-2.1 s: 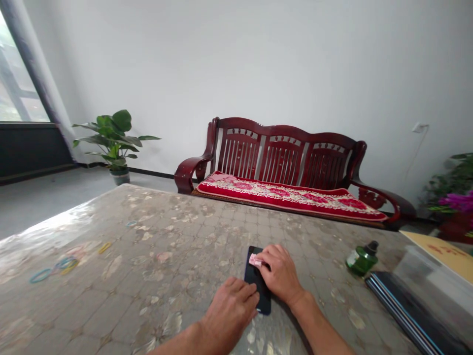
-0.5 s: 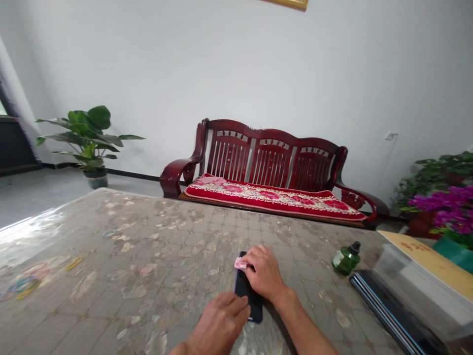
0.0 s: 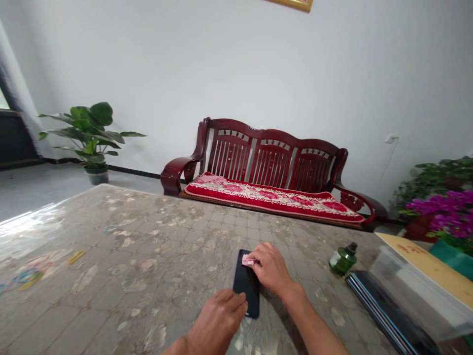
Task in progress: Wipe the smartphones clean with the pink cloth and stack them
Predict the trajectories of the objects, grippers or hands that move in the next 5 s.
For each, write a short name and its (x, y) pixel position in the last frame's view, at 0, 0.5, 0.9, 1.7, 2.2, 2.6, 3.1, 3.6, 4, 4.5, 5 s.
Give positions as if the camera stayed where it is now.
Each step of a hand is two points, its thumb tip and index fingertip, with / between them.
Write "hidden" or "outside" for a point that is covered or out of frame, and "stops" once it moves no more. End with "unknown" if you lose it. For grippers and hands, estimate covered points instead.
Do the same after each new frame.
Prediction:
pink cloth: (248, 260) (253, 260) (250, 265) (247, 267) (247, 263) (250, 264) (250, 270) (247, 277) (245, 275) (242, 278) (250, 276)
right hand: (250, 261)/(247, 264) (256, 261)/(253, 264) (254, 266)/(249, 269) (252, 269)/(248, 272) (251, 265)/(247, 268) (253, 266)/(249, 268) (254, 271)/(250, 275) (252, 277)/(247, 280) (250, 275)/(244, 278) (248, 277)/(242, 280) (254, 275)/(251, 279)

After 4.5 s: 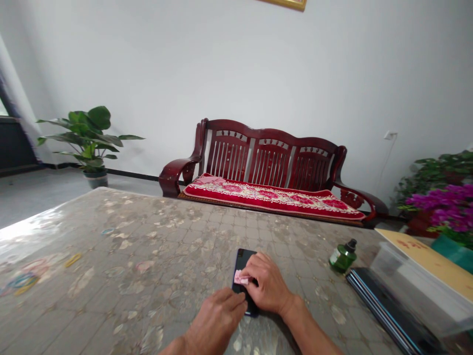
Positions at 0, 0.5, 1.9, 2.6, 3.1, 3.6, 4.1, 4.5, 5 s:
black smartphone: (245, 283) (246, 283) (246, 281) (246, 284) (245, 284) (242, 284) (237, 282) (238, 278) (236, 277)
pink cloth: (241, 277) (248, 275) (248, 267) (247, 281) (247, 283) (251, 272) (248, 273) (245, 271) (247, 269)
left hand: (241, 313)/(245, 313) (239, 313)/(245, 313) (241, 311)/(243, 318) (219, 263)/(240, 250) (239, 276)/(258, 269) (219, 281)/(237, 257) (222, 295)/(229, 266) (233, 291)/(232, 270) (224, 292)/(230, 267)
right hand: (247, 276)/(241, 279) (253, 275)/(250, 278) (252, 269)/(249, 272) (249, 282)/(248, 285) (253, 288)/(248, 287) (257, 273)/(252, 276) (255, 278)/(251, 280) (252, 275)/(248, 276) (252, 273)/(248, 275)

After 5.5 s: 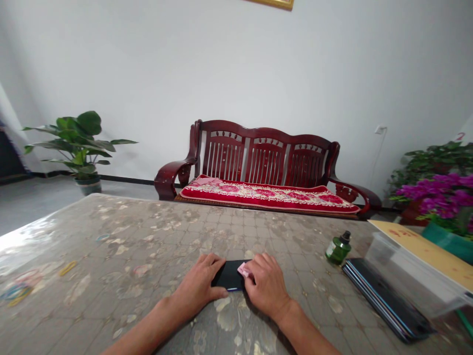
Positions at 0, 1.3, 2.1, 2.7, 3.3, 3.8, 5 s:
pink cloth: (243, 269) (257, 269) (261, 267) (258, 262) (253, 261) (254, 258) (250, 262)
right hand: (249, 272)/(246, 273) (261, 272)/(260, 275) (264, 267)/(263, 272) (262, 264)/(259, 267) (258, 263)/(254, 266) stops

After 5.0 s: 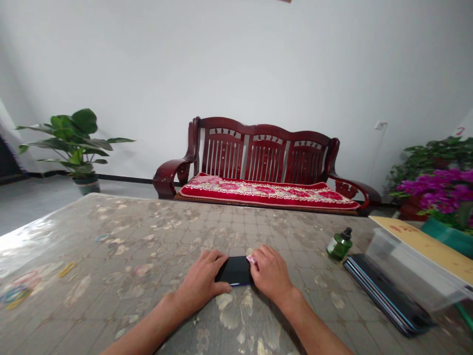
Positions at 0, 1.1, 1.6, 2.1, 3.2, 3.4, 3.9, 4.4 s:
pink cloth: (251, 259) (260, 256) (263, 258) (262, 264) (252, 264) (262, 256) (260, 256) (255, 258)
right hand: (256, 259)/(254, 263) (263, 256)/(261, 261) (266, 258)/(264, 264) (265, 264)/(263, 270) (257, 264)/(254, 267) (265, 256)/(263, 260) (263, 258)/(260, 261) (259, 259)/(256, 263)

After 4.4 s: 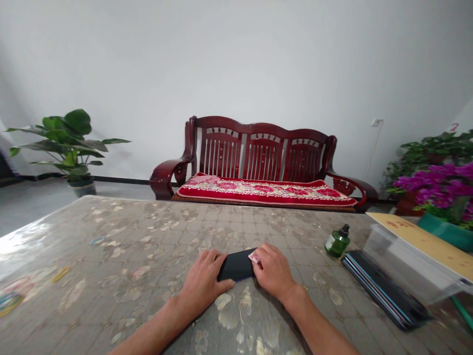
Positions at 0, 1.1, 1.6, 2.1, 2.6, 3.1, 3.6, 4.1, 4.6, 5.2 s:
black smartphone: (240, 265) (247, 275) (254, 280) stops
pink cloth: (253, 257) (257, 254) (259, 249) (256, 248) (253, 257) (255, 258) (257, 256) (246, 261) (245, 264) (262, 248)
left hand: (229, 281)/(229, 261) (240, 311)/(239, 283) (244, 307)/(251, 298) (244, 307)/(251, 300) (243, 307)/(250, 298) (243, 307)/(251, 296) (246, 297)/(251, 291) (247, 267)/(239, 262) (243, 263)/(234, 255) (234, 281)/(240, 276)
right hand: (257, 258)/(254, 262) (263, 258)/(255, 260) (263, 251)/(256, 254) (260, 252)/(254, 255) (258, 260)/(250, 261) (260, 260)/(252, 254) (261, 252)/(261, 259) (243, 259)/(252, 263) (251, 250)/(248, 258) (267, 251)/(259, 250)

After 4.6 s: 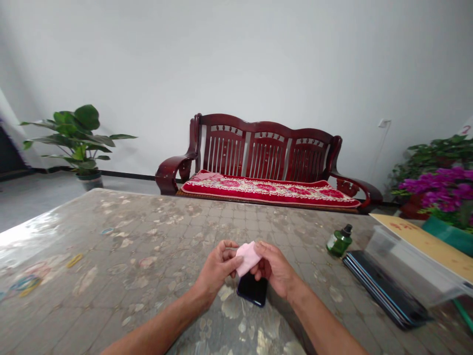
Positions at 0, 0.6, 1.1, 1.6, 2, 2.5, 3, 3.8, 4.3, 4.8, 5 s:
pink cloth: (248, 258) (264, 245) (258, 254) (263, 254) (260, 256) (252, 246) (252, 249) (261, 266) (258, 270) (250, 264) (252, 249)
left hand: (246, 257)/(237, 250) (236, 275)/(242, 271) (246, 302)/(257, 288) (244, 301)/(256, 286) (248, 303)/(256, 289) (249, 301)/(256, 288) (252, 300)/(254, 293) (253, 299)/(255, 296) (252, 298)/(254, 296) (250, 299)/(252, 299) (250, 300)/(252, 300)
right hand: (254, 245)/(250, 253) (269, 248)/(261, 246) (267, 259)/(254, 258) (271, 260)/(258, 250) (265, 263)/(257, 253) (259, 254)/(251, 245) (259, 257)/(250, 247) (268, 276)/(255, 261) (267, 280)/(254, 265) (257, 270)/(246, 257) (258, 258)/(249, 248)

